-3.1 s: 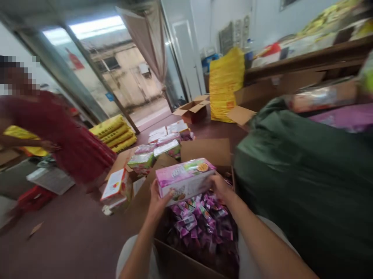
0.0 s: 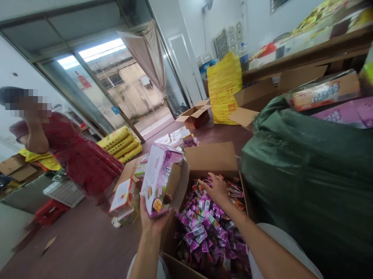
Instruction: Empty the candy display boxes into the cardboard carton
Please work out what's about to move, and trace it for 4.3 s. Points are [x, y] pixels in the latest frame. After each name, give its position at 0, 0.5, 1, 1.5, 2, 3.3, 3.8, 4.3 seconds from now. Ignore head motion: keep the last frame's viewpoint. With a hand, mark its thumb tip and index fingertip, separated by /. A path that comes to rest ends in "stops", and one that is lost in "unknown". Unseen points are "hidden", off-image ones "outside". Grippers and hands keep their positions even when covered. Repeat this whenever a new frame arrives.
purple passion fruit candy box: [163, 180] [175, 187] [184, 192] [189, 192] [188, 196] [192, 208] [198, 201] [197, 214]
left hand: [145, 194]/[157, 189] [158, 197]/[168, 194] [171, 202]/[182, 201] [176, 203]/[186, 202] [175, 207]/[185, 206] [181, 202]/[179, 189] [193, 210]/[191, 195] [194, 224]/[194, 209]
right hand: [201, 179]/[207, 175] [197, 185]/[191, 176] [189, 194]/[189, 184] [196, 187]/[197, 185] [196, 182]/[196, 178] unknown

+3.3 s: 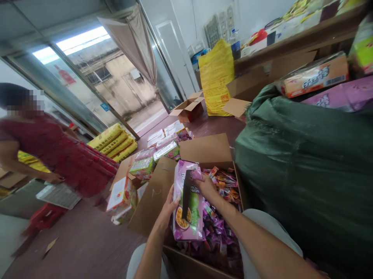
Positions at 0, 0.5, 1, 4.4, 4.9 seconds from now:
purple passion fruit candy box: [188, 201] [193, 194] [193, 207] [190, 221] [190, 221]
left hand: [176, 197]/[174, 184] [189, 204]/[186, 189] [191, 216]/[190, 202] [189, 226]/[191, 228] unknown

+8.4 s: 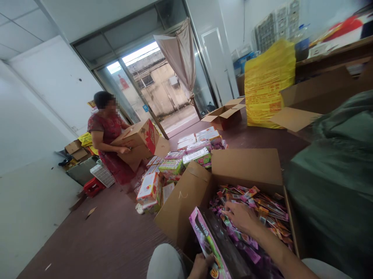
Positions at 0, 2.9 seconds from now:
right hand: [225, 210]/[227, 215] [226, 226]/[229, 225]

